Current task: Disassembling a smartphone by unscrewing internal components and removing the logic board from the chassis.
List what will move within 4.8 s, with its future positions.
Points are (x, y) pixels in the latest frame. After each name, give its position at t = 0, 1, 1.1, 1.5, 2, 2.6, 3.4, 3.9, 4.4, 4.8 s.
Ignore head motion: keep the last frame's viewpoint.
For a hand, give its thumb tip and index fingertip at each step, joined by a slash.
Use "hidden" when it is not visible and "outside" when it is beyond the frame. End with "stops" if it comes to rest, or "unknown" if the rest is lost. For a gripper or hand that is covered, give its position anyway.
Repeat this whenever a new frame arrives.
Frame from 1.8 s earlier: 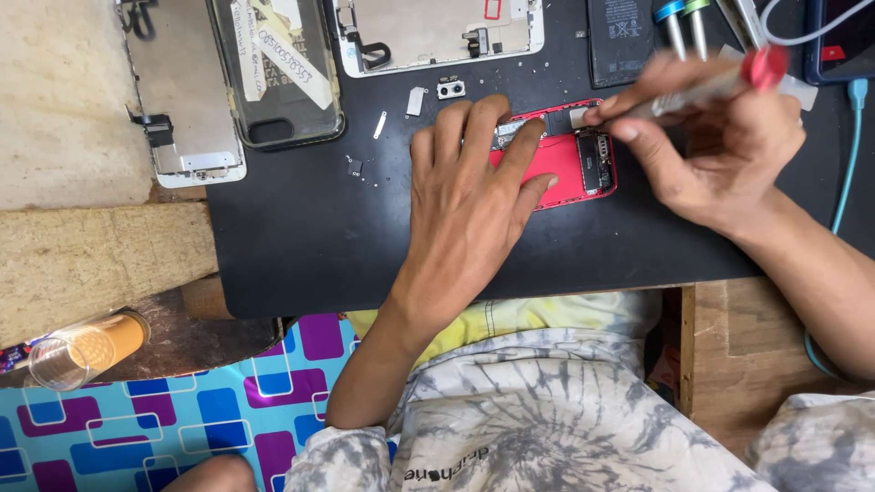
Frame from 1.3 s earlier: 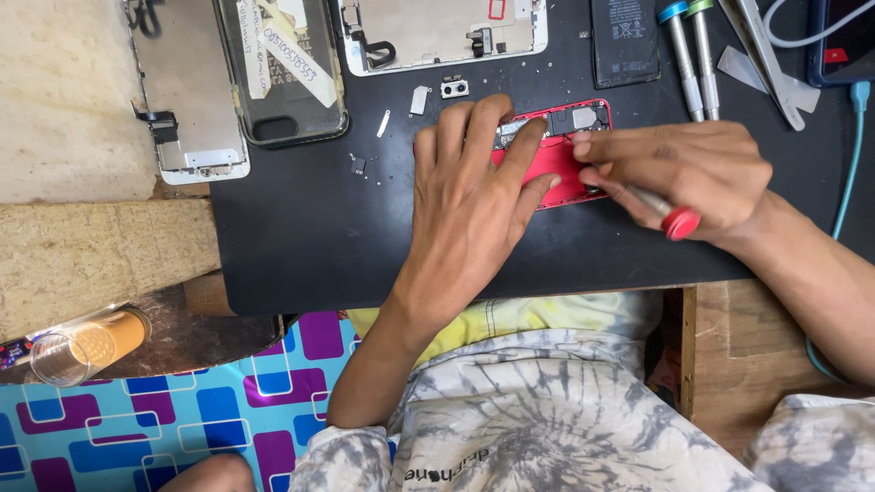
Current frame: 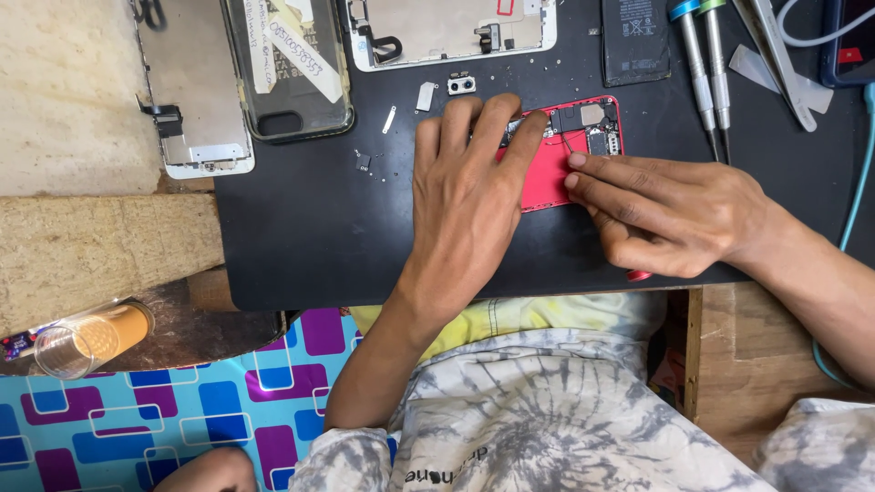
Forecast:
red-capped silver screwdriver: (633, 271) (669, 209) (704, 181) (766, 111) (764, 107) (837, 55) (633, 108) (657, 51) (658, 55) (660, 61)
small black speaker module: (582, 116) (582, 116) (582, 116) (582, 116) (582, 113) (580, 109) (572, 106) (595, 62) stops
left hand: (520, 159)/(536, 113) (532, 148)/(543, 130) (534, 154)/(543, 139) (540, 152)/(549, 131) (541, 155)/(557, 129) (542, 158)/(554, 122) (498, 189)/(504, 155) stops
right hand: (594, 195)/(624, 229) (603, 175)/(650, 192) (627, 158)/(662, 165) (683, 96)/(761, 87) (684, 96)/(758, 85) (795, 52)/(769, 33) (600, 123)/(591, 91) (639, 73)/(632, 41) (645, 73)/(632, 40) (651, 82)/(631, 44)

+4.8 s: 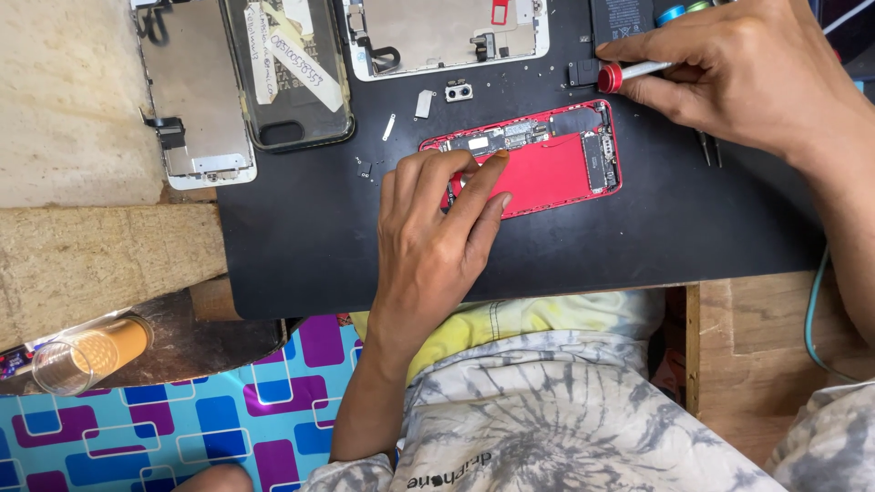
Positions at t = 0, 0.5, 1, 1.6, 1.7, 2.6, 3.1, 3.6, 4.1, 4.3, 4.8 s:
red-capped silver screwdriver: (649, 67) (652, 71) (704, 82) (656, 110) (651, 114) (590, 131) (578, 133) (573, 134) stops
left hand: (505, 194)/(504, 159) (504, 195)/(505, 157) (502, 196)/(499, 159) (484, 214)/(447, 159) (497, 222)/(445, 156) (488, 221)/(435, 159) (515, 231)/(468, 156) (546, 221)/(509, 157) (545, 221)/(512, 156) (543, 222)/(510, 158) (514, 228)/(473, 167)
right hand: (642, 87)/(621, 52) (641, 90)/(621, 53) (653, 101)/(650, 68) (640, 121)/(619, 92) (640, 126)/(615, 91) (560, 152)/(559, 125) (555, 153)/(557, 122) (553, 150)/(556, 120) (548, 154)/(557, 120) (551, 158)/(556, 119) (556, 155)/(558, 117)

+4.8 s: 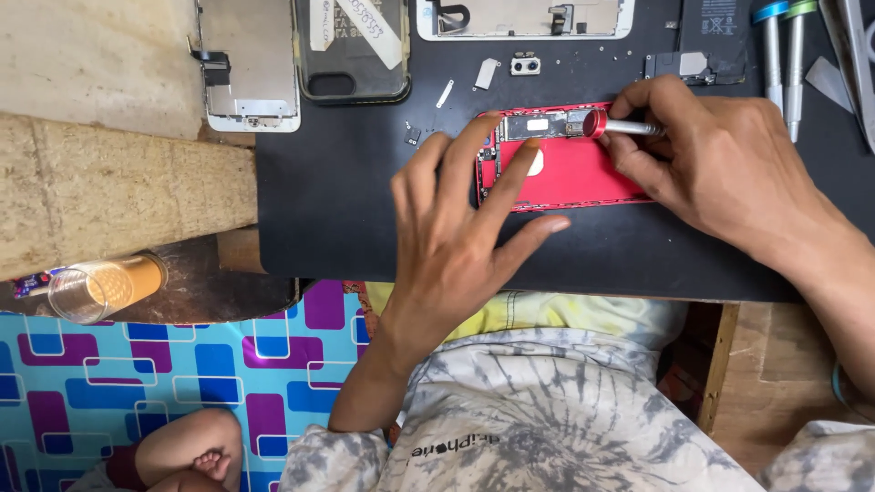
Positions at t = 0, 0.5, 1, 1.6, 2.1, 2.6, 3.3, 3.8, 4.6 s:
left hand: (570, 216)/(538, 146) (520, 204)/(488, 171) (518, 209)/(486, 182) (516, 213)/(499, 191) (527, 214)/(504, 186) (517, 208)/(492, 182) stops
right hand: (618, 149)/(628, 108) (619, 147)/(629, 106) (622, 144)/(632, 103) (621, 140)/(628, 101) (620, 140)/(629, 104) (603, 135)/(628, 105) (599, 133)/(629, 106) (601, 128)/(632, 103) (601, 138)/(636, 100)

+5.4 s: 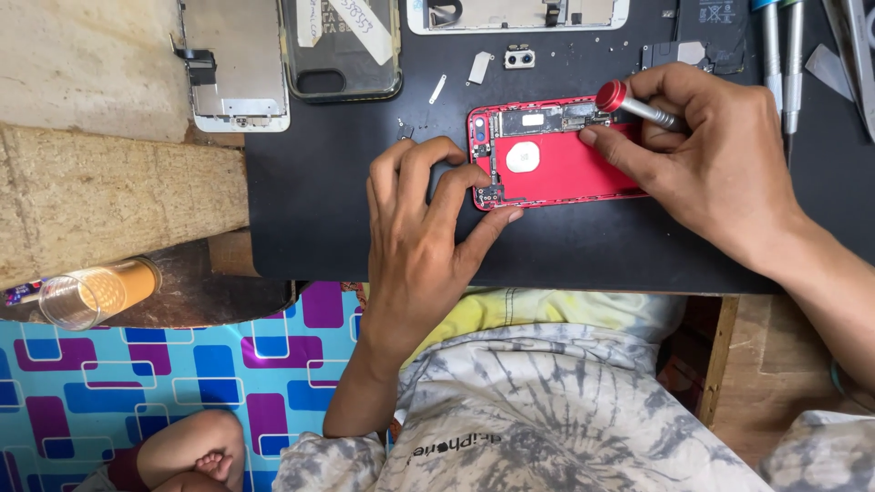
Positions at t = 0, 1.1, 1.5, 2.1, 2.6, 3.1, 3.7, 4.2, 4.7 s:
red-capped silver screwdriver: (651, 113) (633, 120) (629, 120) (649, 108) (672, 37) (679, 39) (643, 97) (646, 95) (654, 89)
left hand: (518, 208)/(487, 182) (610, 210)/(571, 138) (606, 208)/(569, 136) (604, 206)/(566, 130) (603, 206)/(566, 126) (604, 204)/(568, 134) (600, 209)/(565, 130) (599, 205)/(561, 138) (595, 206)/(561, 137)
right hand: (606, 133)/(619, 103) (612, 138)/(623, 105) (615, 145)/(623, 102) (621, 134)/(623, 94) (639, 49)/(682, 26) (639, 55)/(687, 31) (625, 124)/(616, 100) (618, 132)/(622, 101) (621, 134)/(630, 86)

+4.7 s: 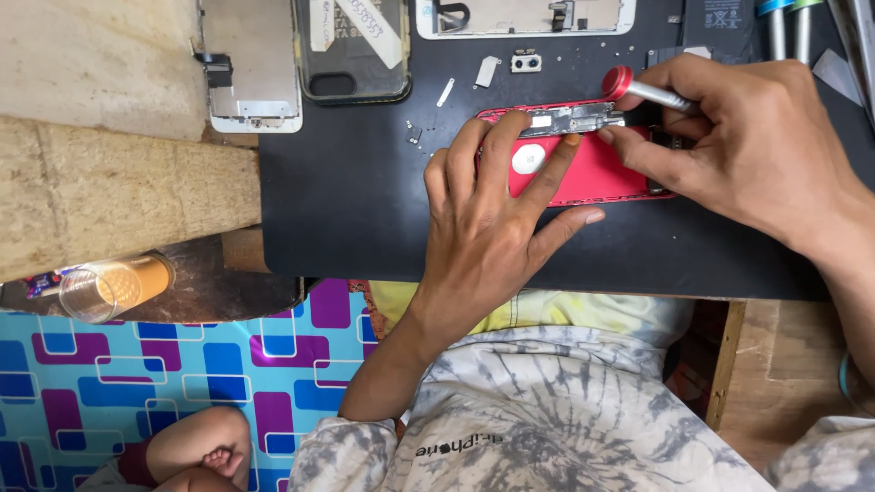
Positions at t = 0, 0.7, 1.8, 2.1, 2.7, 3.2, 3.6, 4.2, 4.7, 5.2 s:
red-capped silver screwdriver: (662, 96) (688, 91) (668, 98) (652, 113) (647, 108) (640, 118) (635, 114) (633, 116) stops
left hand: (602, 210)/(569, 142) (524, 205)/(501, 184) (526, 210)/(515, 182) (530, 212)/(513, 181) (534, 215)/(515, 179) (535, 216)/(516, 180) (535, 216)/(517, 180) (535, 216)/(517, 180) (525, 210)/(503, 178) (516, 204)/(497, 179)
right hand: (628, 140)/(638, 92) (624, 113)/(645, 75) (629, 125)/(650, 88) (630, 139)/(621, 98) (621, 138)/(638, 107) (623, 138)/(629, 95) (608, 138)/(629, 91) (609, 132)/(629, 88) (608, 134)/(627, 96) (612, 129)/(632, 90)

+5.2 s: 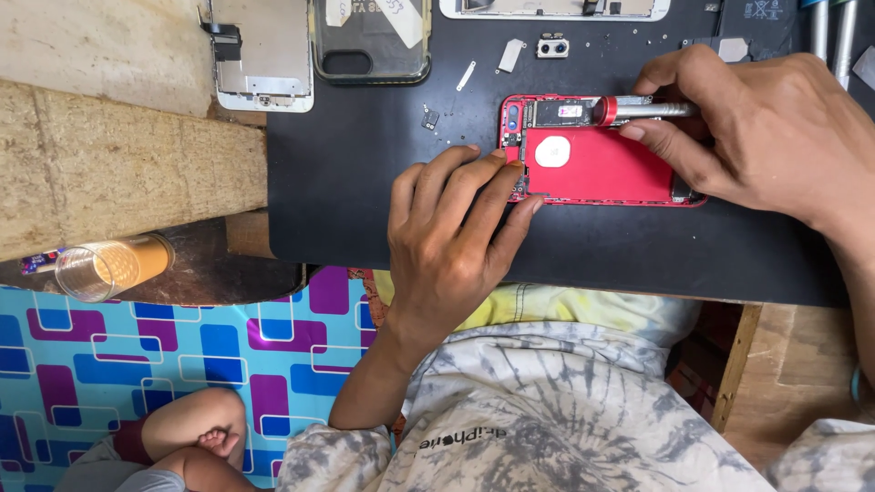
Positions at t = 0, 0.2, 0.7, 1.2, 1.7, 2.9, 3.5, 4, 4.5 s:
red-capped silver screwdriver: (654, 111) (658, 116) (656, 110) (657, 110) (651, 137) (653, 133) (661, 133) (715, 103) (840, 5)
red phone chassis: (603, 150) (602, 152) (600, 152) (600, 153) (603, 154) (605, 170) stops
narrow phone logic board: (587, 112) (587, 116) (587, 118) (587, 116) (585, 118) (589, 139) (591, 138) (613, 128) (671, 40)
left hand: (536, 195)/(519, 168) (537, 196)/(518, 166) (536, 196)/(517, 170) (522, 175)/(523, 143) (516, 151)/(517, 124) (520, 151)/(527, 127) (495, 169)/(513, 134) (492, 168)/(506, 139) (489, 171)/(506, 143)
right hand: (637, 122)/(661, 82) (635, 128)/(663, 87) (649, 140)/(659, 96) (645, 135)/(656, 96) (663, 143)/(648, 108) (654, 168)/(662, 129) (659, 164)/(667, 119) (671, 143)/(690, 95) (742, 51)/(761, 6)

